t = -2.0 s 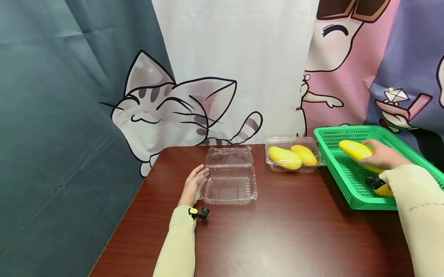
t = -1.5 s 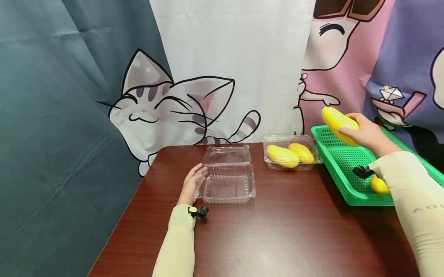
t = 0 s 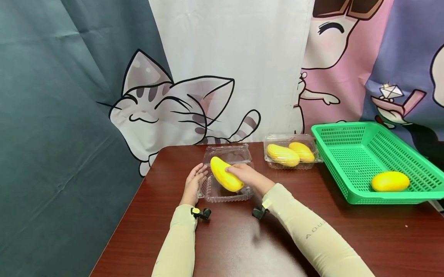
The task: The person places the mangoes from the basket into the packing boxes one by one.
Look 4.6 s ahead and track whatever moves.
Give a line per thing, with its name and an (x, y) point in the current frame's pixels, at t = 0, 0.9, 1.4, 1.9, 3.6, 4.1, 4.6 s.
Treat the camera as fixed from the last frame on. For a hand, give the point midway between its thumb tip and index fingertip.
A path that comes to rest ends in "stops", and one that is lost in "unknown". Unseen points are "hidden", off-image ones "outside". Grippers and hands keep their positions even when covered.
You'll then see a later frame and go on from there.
large yellow mango: (226, 175) (219, 182) (216, 183) (219, 185) stops
right hand: (226, 171) (219, 178) (221, 177) (227, 175) unknown

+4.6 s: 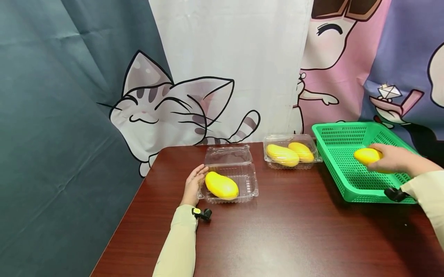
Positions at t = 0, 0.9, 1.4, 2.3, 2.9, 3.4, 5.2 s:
large yellow mango: (222, 186) (222, 186) (222, 186) (222, 186) (222, 186) (217, 189) (215, 178)
small yellow mango: hidden (270, 154) (246, 177) (244, 187) (241, 184) (240, 184) (236, 172)
clear plastic clamshell box: (229, 182) (229, 182) (229, 182) (229, 182) (225, 183) (223, 182) (220, 172)
left hand: (202, 169) (202, 170) (202, 169) (203, 170) (196, 172) (195, 172) (191, 166)

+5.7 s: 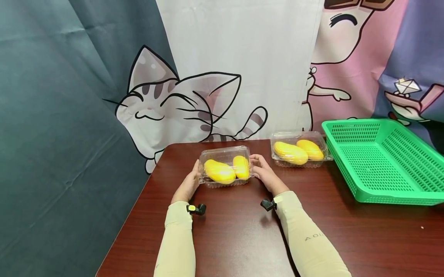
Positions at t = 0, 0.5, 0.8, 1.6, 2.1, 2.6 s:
left hand: (199, 167) (197, 170) (200, 177) (202, 175) stops
right hand: (251, 164) (250, 166) (251, 171) (248, 174) (244, 165) (226, 174)

